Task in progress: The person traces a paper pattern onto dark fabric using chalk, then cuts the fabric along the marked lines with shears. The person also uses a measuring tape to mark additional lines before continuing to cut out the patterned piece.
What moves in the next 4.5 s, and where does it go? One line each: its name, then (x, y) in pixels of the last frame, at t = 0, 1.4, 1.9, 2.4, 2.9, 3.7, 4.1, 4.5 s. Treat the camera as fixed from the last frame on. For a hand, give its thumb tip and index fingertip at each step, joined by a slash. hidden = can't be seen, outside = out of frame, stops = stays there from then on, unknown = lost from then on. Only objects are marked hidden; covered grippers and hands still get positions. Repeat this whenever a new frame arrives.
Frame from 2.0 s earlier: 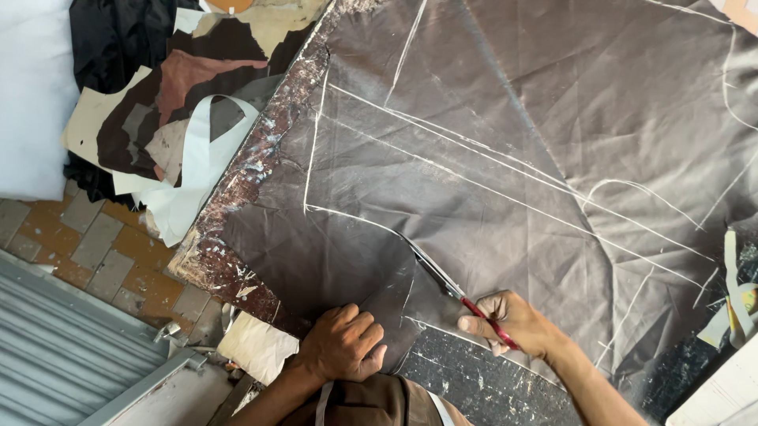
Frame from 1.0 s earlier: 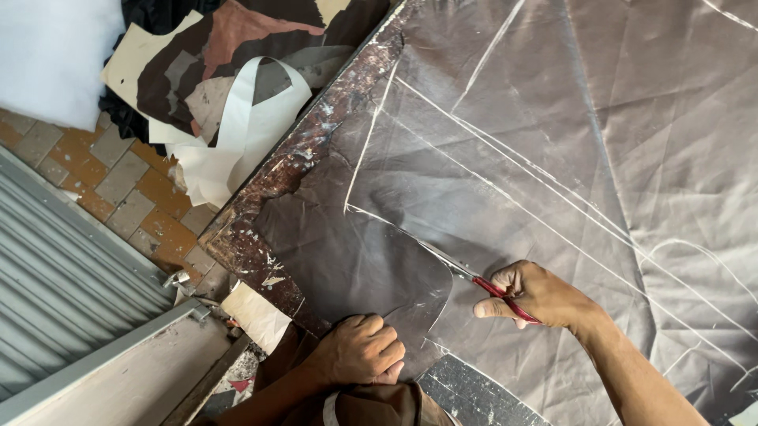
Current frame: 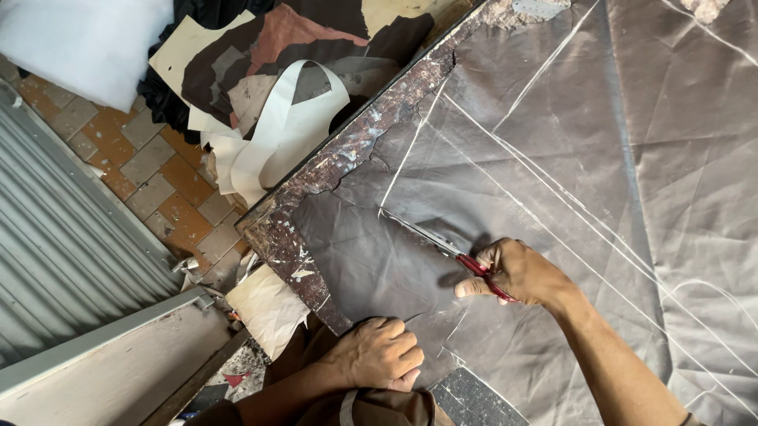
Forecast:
red-handled shears: (455, 252) (349, 262) (345, 262) (352, 241) (367, 210) (388, 191) outside outside
large chalk-marked brown fabric: (604, 207) (619, 218) (629, 221) (623, 222) (627, 225) (629, 222) (598, 206) (598, 206)
rounded brown fabric offcut: hidden (383, 278) (388, 283) (384, 265) (387, 268) (371, 263) (380, 284) (403, 330)
left hand: (415, 364)/(402, 360) (333, 205)/(339, 195) (334, 206)/(341, 196) (330, 205)/(335, 198) (329, 206)/(332, 201) (330, 216)/(331, 210) (356, 291)/(344, 234) (413, 361)/(403, 324)
right hand: (457, 294)/(492, 290) (330, 273)/(325, 300) (326, 276)/(321, 309) (337, 245)/(334, 274) (350, 216)/(347, 243) (370, 198)/(370, 230) outside outside

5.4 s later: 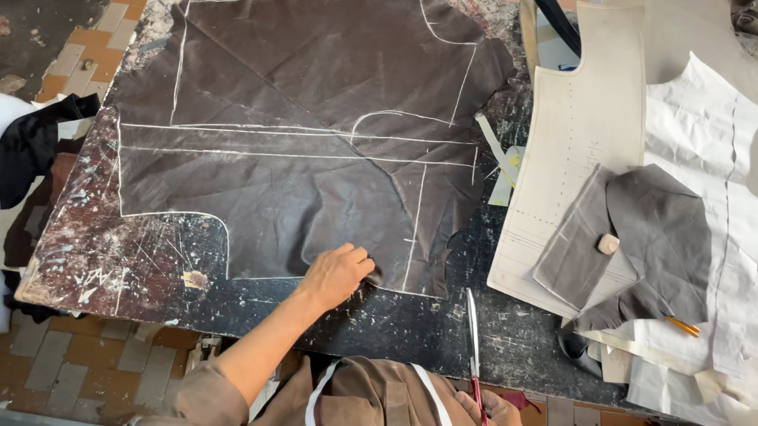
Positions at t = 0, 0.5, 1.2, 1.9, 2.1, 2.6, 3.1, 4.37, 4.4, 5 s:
red-handled shears: (475, 367) (412, 375) (398, 355) (396, 355) (393, 355) (421, 330) (399, 317) (405, 254) (406, 250) (406, 239)
large chalk-marked brown fabric: (310, 118) (306, 151) (306, 155) (307, 155) (307, 155) (320, 143) (312, 150) stops
left hand: (353, 274)/(361, 272) (351, 296)/(356, 290) (348, 296)/(353, 289) (348, 297)/(353, 289) (347, 298)/(352, 289) (332, 291)/(337, 287) (342, 297)/(347, 289) stops
right hand: (459, 390)/(464, 401) (399, 402)/(398, 409) (374, 371)/(381, 391) (374, 370)/(377, 393) (369, 370)/(376, 401) (404, 348)/(400, 373) (382, 328)/(383, 351) (390, 258)/(393, 285) (391, 254)/(395, 281) (389, 246)/(397, 273)

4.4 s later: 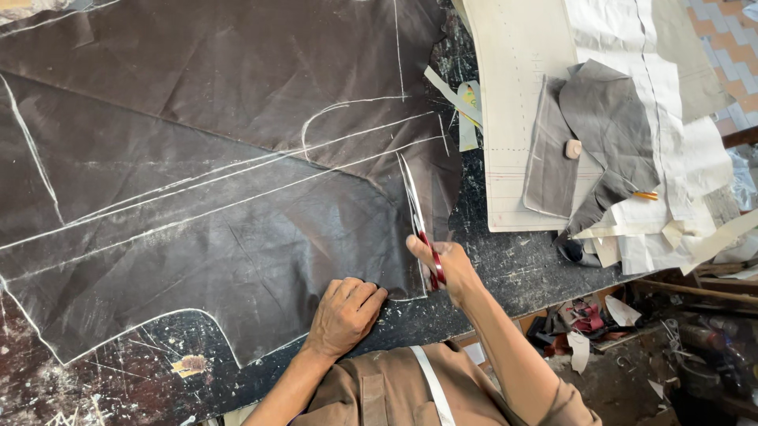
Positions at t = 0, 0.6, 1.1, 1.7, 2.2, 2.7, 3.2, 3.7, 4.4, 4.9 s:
red-handled shears: (420, 230) (416, 219) (430, 235) (443, 188) (440, 171) (418, 177) (387, 186) (361, 189) (321, 197) (280, 205)
large chalk-marked brown fabric: (246, 160) (245, 156) (231, 159) (244, 179) (251, 173) (253, 167) (252, 171) (247, 169) (237, 174) (229, 176)
left hand: (380, 303)/(383, 291) (381, 302)/(382, 293) (367, 319)/(370, 310) (367, 284)/(359, 309) (363, 277)/(356, 299) (363, 276)/(357, 298) (362, 279)/(356, 303) (362, 279)/(355, 305) (358, 281)/(353, 307) (359, 283)/(350, 309)
right hand: (410, 240)/(419, 263) (404, 233)/(420, 255) (426, 247)/(438, 271) (463, 197)/(489, 198) (467, 182)/(489, 163) (443, 193)/(465, 173) (409, 201)/(433, 180) (382, 208)/(405, 186) (341, 214)/(366, 194) (301, 220)/(328, 201)

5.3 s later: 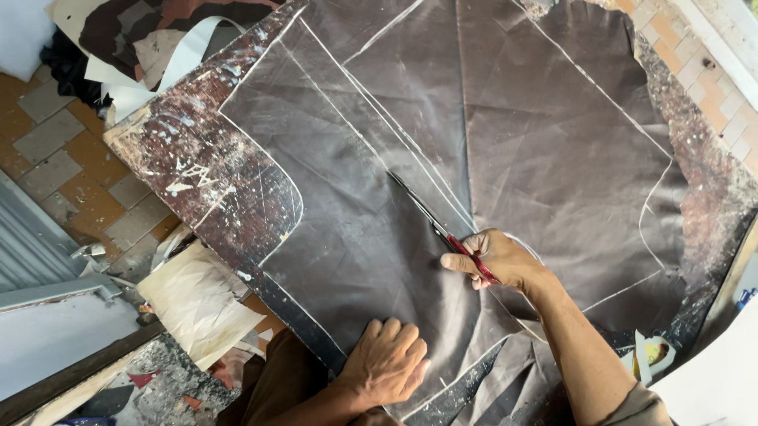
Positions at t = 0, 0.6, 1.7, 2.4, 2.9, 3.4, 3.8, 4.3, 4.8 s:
red-handled shears: (442, 231) (402, 180) (358, 130) (333, 103) (309, 88) (514, 387) outside outside outside
large chalk-marked brown fabric: (462, 189) (456, 160) hidden (445, 137) (448, 147) (498, 180) stops
brown fabric panel with curved notch: hidden hidden hidden hidden (356, 222) (360, 230) (351, 236) (659, 319) outside
left hand: (426, 367)/(409, 357) (419, 349)/(406, 346) unknown
right hand: (442, 260)/(473, 271) (404, 207)/(430, 222) (358, 159)/(389, 172) (329, 128)/(366, 140) (299, 127)/(335, 135) (481, 421)/outside outside outside outside

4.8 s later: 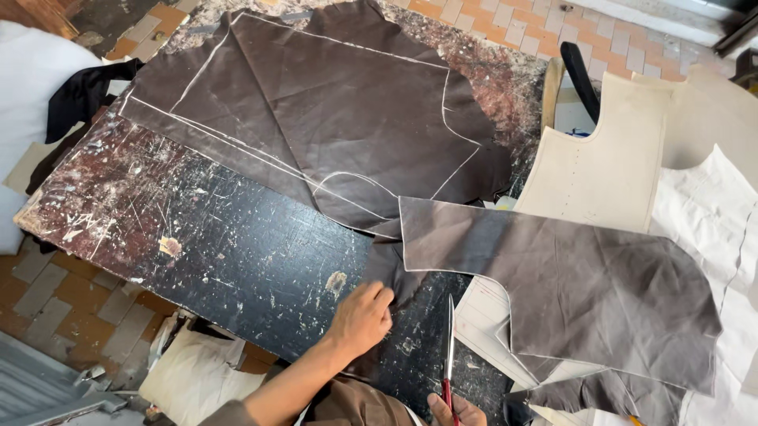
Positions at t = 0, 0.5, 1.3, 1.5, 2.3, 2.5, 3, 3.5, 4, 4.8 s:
red-handled shears: (448, 373) (444, 399) (398, 368) (400, 367) (375, 347) (369, 342) (357, 330) (342, 315) (326, 300) (447, 380)
large chalk-marked brown fabric: (320, 118) (315, 166) (330, 185) (330, 184) (318, 177) (315, 169) (314, 169) (316, 171) (311, 167) (320, 167)
narrow brown fabric scrap: (388, 278) (333, 337) (323, 336) (328, 335) (338, 334) (334, 329) (332, 331) (335, 337) (340, 353) (506, 159)
left hand: (387, 313)/(387, 298) (324, 381)/(319, 364) (325, 363)/(329, 355) (326, 362)/(330, 355) (318, 361)/(321, 356) (318, 366)/(322, 362) (324, 369)/(327, 364) (326, 372)/(333, 365) (325, 381)/(329, 378) (364, 326)/(361, 310)
right hand: (428, 389)/(430, 402) outside (400, 401)/(432, 412) (401, 405)/(430, 412) (371, 381)/(402, 385) (367, 373)/(401, 379) (355, 360)/(386, 364) (340, 341)/(372, 346) (325, 331)/(355, 335) (456, 405)/outside

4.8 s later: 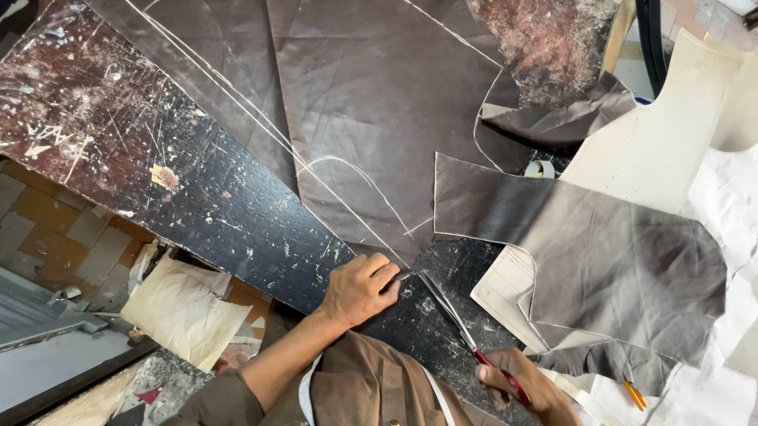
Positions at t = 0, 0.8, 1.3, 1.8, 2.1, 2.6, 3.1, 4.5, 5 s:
red-handled shears: (469, 341) (442, 299) (418, 273) (395, 253) (389, 248) (367, 227) (341, 205) (274, 140) (249, 125)
large chalk-marked brown fabric: (349, 101) (350, 109) (348, 106) (343, 104) (340, 103) (340, 102) (335, 96) (273, 30) (261, 23)
left hand: (396, 285)/(395, 270) (392, 278)/(394, 271) (391, 281)/(393, 272) (389, 286)/(384, 283) (389, 286)/(381, 286) (390, 286)/(383, 285) (390, 290)/(382, 284) (197, 139)/(190, 99) (194, 117)/(194, 103)
right hand: (481, 366)/(497, 392) (441, 335)/(468, 340) (416, 307)/(446, 311) (395, 284)/(427, 291) (391, 281)/(424, 286) (367, 255)/(392, 265) (340, 233)/(370, 240) (277, 161)/(307, 173) (249, 151)/(280, 163)

